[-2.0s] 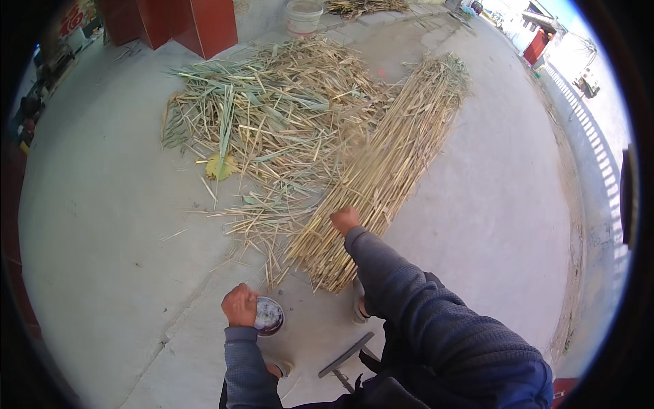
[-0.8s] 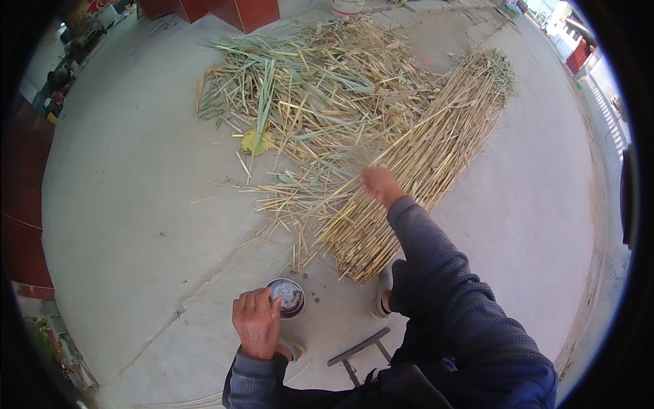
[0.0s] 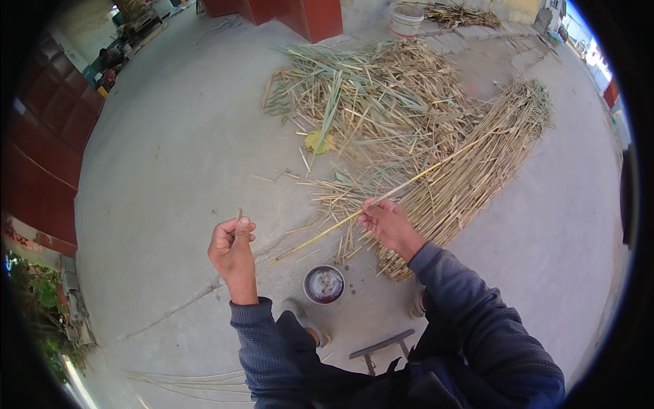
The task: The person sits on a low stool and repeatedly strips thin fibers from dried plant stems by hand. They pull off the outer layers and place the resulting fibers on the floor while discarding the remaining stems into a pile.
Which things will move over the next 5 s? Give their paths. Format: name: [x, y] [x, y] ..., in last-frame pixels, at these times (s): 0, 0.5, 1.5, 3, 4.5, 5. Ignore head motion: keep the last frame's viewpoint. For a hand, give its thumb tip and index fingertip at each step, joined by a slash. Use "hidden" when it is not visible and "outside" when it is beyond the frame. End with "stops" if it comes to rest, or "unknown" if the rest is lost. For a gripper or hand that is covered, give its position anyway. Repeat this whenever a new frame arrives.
long dried reed stem: [404, 184] [402, 183] [388, 184] [379, 193] [361, 202] [345, 209]
left hand: [243, 220]/[244, 222] [328, 231]/[322, 228] [281, 214]/[263, 213] [315, 230]/[309, 228] stops
right hand: [366, 205]/[366, 205] [351, 207]/[347, 212] [366, 189]/[367, 201] [352, 199]/[349, 208] [349, 204]/[347, 209] [358, 198]/[354, 204]

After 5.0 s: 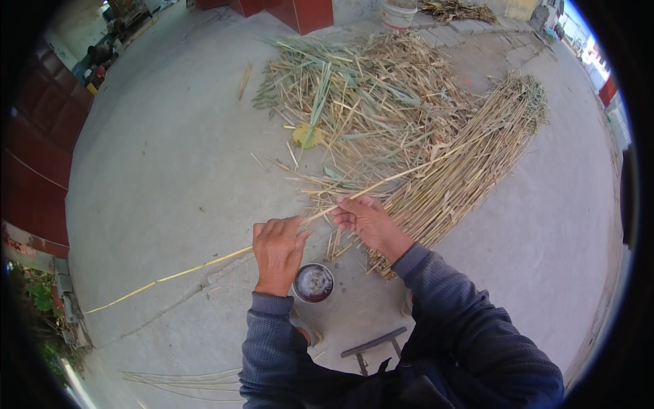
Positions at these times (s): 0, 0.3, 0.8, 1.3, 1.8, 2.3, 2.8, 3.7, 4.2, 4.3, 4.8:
long dried reed stem: [332, 209] [329, 213] [327, 210] [326, 215] [327, 209] [327, 212] [324, 217] stops
left hand: [301, 234]/[293, 225] [312, 227]/[308, 222] [298, 231]/[293, 225] [258, 221]/[250, 220] [287, 243]/[280, 243] [301, 236]/[296, 237] [311, 229]/[307, 225] [308, 233]/[302, 228] [307, 231]/[300, 229] [301, 233]/[297, 231] [302, 230]/[296, 224]
right hand: [346, 197]/[341, 203] [340, 200]/[333, 206] [347, 191]/[343, 202] [347, 192]/[346, 206] [350, 188]/[348, 196] [344, 196]/[342, 197] [341, 200]/[336, 201] [334, 205]/[332, 205] [334, 207]/[331, 208] [339, 203]/[335, 203] [342, 199]/[338, 201]

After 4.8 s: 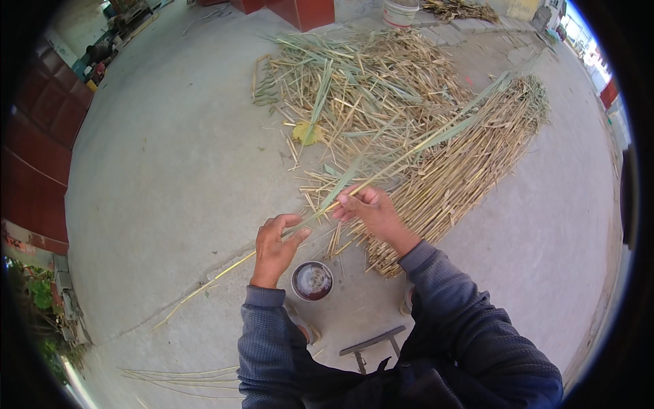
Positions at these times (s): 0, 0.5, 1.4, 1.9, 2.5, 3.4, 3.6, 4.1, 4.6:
long dried reed stem: [319, 214] [321, 215] [318, 220] [323, 219] [312, 221] [320, 217] [317, 216] [314, 218] [312, 225]
left hand: [301, 228]/[296, 222] [267, 220]/[265, 222] [315, 230]/[312, 228] [313, 227]/[310, 227] [302, 235]/[300, 234] [327, 220]/[319, 215] [313, 224]/[307, 221] [313, 225]/[310, 222] [250, 206]/[251, 208]
right hand: [342, 197]/[338, 199] [354, 189]/[350, 190] [333, 204]/[327, 208] [344, 195]/[340, 197] [358, 183]/[353, 182] [346, 191]/[344, 193] [349, 190]/[347, 190] [352, 189]/[348, 191] [361, 187]/[356, 189]

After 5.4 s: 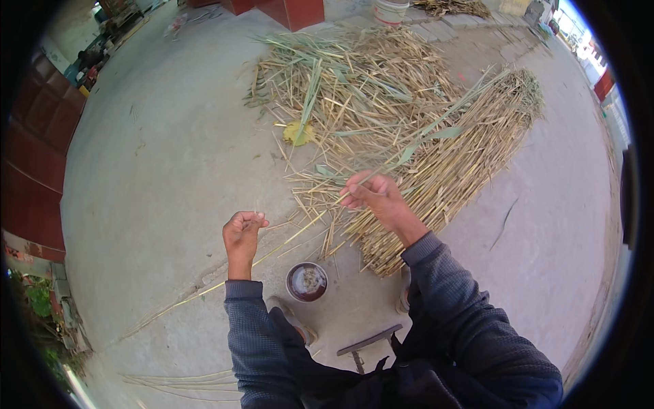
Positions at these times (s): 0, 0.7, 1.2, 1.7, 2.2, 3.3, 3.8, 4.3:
long dried reed stem: [298, 232] [300, 222] [257, 256] [287, 222] [295, 223] [256, 264] [259, 254] [238, 274]
left hand: [266, 215]/[263, 215] [298, 226]/[294, 224] [309, 219]/[307, 218] [256, 204]/[257, 208] [289, 215]/[280, 212] [297, 214]/[297, 214] [313, 216]/[302, 209] [301, 228]/[299, 226]
right hand: [351, 186]/[346, 186] [345, 187]/[340, 190] [338, 193]/[332, 196] [351, 185]/[345, 186] [343, 190]/[336, 187] [340, 193]/[334, 193] [336, 194]/[332, 193] [343, 191]/[338, 189]

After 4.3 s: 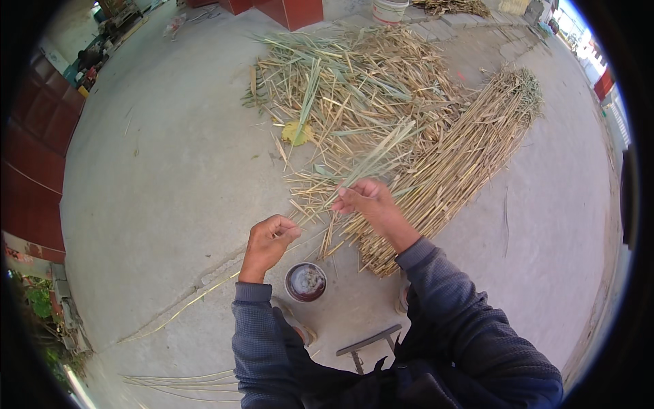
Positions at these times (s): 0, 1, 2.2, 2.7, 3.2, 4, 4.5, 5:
long dried reed stem: [235, 275] [233, 274] [251, 261] [231, 275] [238, 276] [182, 353] [207, 393] hidden
left hand: [298, 229]/[297, 227] [271, 205]/[267, 206] [305, 214]/[299, 212] [285, 229]/[279, 224] [301, 237]/[294, 237] [237, 314]/[229, 317] [274, 400]/[261, 389] [262, 304]/[251, 287]
right hand: [341, 191]/[336, 190] [338, 200]/[333, 197] [332, 200]/[328, 199] [347, 189]/[344, 187] [330, 206]/[330, 200] [334, 219]/[332, 216] [321, 227]/[324, 215] [350, 254]/[353, 250]

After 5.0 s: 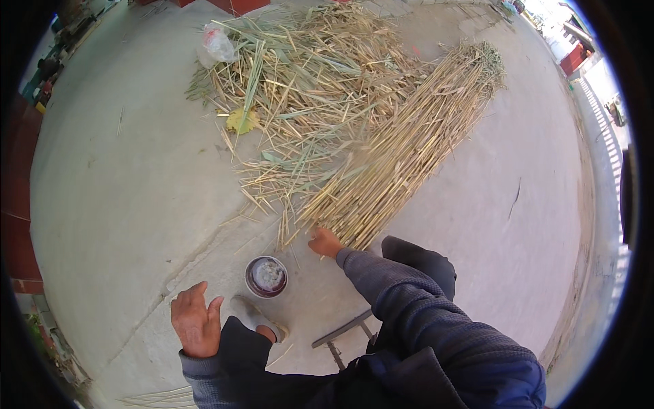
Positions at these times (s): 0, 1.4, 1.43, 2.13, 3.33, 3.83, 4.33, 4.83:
long dried reed stem: hidden hidden hidden [397, 168] [337, 140] [361, 128] [344, 126] [294, 182]
left hand: [218, 309]/[203, 292] [280, 305]/[271, 288] [280, 303]/[272, 286] [280, 305]/[271, 288] [218, 248]/[210, 249] [220, 251]/[205, 239] [224, 257]/[213, 253] [225, 255]/[212, 244]
right hand: [309, 241]/[312, 237] [377, 202]/[384, 201] [377, 202]/[384, 200] [375, 191]/[378, 197] [323, 146]/[322, 152] [318, 149]/[319, 159] [292, 172]/[291, 179] [256, 203]/[258, 210]

